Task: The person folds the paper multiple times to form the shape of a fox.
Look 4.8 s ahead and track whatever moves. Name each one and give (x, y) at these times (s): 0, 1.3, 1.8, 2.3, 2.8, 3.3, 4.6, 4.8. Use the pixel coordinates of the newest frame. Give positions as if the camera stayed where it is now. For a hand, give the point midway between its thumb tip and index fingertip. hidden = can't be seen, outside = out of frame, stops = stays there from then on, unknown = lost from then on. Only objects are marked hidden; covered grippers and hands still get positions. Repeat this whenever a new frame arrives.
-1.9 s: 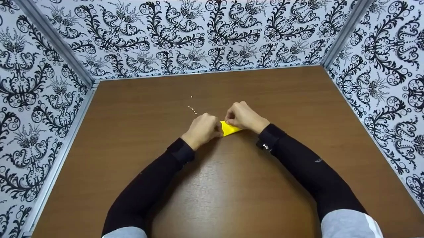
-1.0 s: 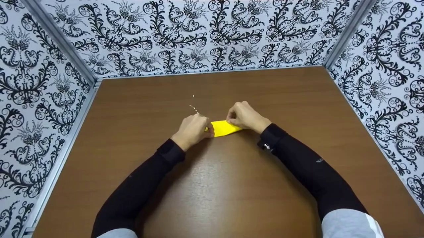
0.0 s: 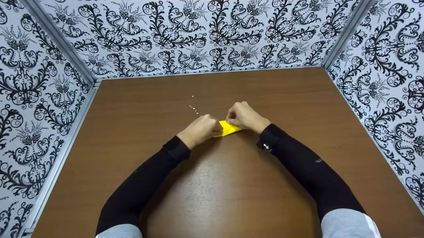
right hand: (228, 123) (228, 134) (228, 135) (235, 134) (242, 132) (251, 132) (258, 119) (262, 110)

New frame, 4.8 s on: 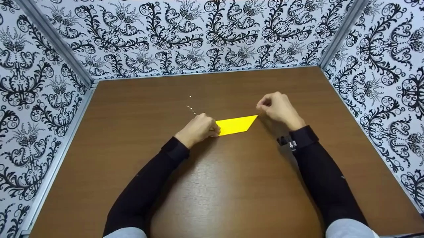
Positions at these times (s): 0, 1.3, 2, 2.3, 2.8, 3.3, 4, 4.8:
yellow origami paper: (227, 127) (226, 126) (226, 120) (226, 115) (223, 110) (223, 102) (227, 104) (227, 107)
left hand: (220, 135) (221, 136) (223, 120) (225, 114) (221, 112) (221, 103) (224, 110) (224, 112)
right hand: (259, 110) (254, 116) (253, 110) (249, 106) (248, 100) (241, 102) stops

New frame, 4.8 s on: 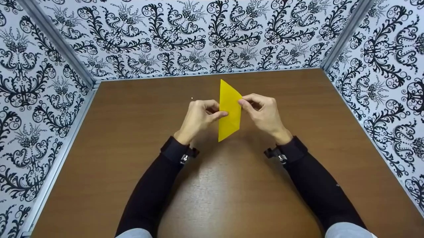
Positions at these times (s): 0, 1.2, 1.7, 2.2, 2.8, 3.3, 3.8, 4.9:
yellow origami paper: (229, 110) (228, 109) (227, 107) (223, 104) (222, 102) (221, 117) (220, 130) (227, 131)
left hand: (227, 115) (225, 112) (223, 110) (220, 105) (219, 105) (221, 113) (223, 125) (225, 129)
right hand: (240, 105) (235, 111) (232, 115) (230, 120) (230, 116) (241, 102) (242, 109) (254, 124)

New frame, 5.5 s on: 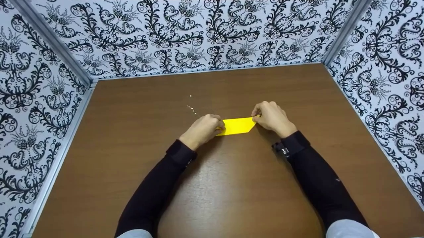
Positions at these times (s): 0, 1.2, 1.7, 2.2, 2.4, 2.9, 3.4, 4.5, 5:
right hand: (255, 119) (249, 126) (242, 138) (238, 142) (237, 142) (237, 142) (238, 143) (236, 143) (236, 147)

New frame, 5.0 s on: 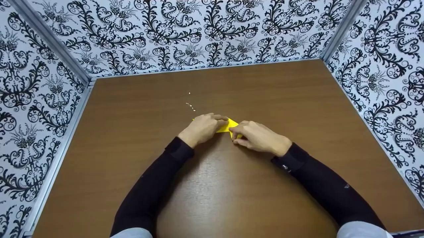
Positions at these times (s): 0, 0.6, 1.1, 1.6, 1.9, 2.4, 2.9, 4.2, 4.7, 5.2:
right hand: (235, 143) (240, 121) (232, 119) (232, 119) (232, 119) (234, 121) (237, 123) (243, 127) (245, 129) (247, 130)

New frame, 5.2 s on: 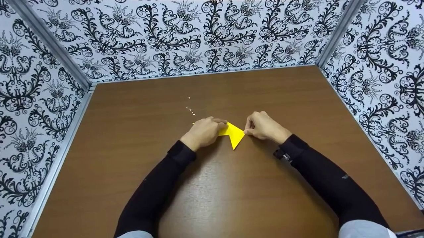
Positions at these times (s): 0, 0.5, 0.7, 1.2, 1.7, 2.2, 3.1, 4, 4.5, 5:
left hand: (224, 130) (224, 130) (225, 130) (224, 130) (225, 132) (215, 126) (203, 128) (204, 128) (204, 130) (204, 125)
right hand: (246, 134) (249, 127) (245, 124) (235, 127) stops

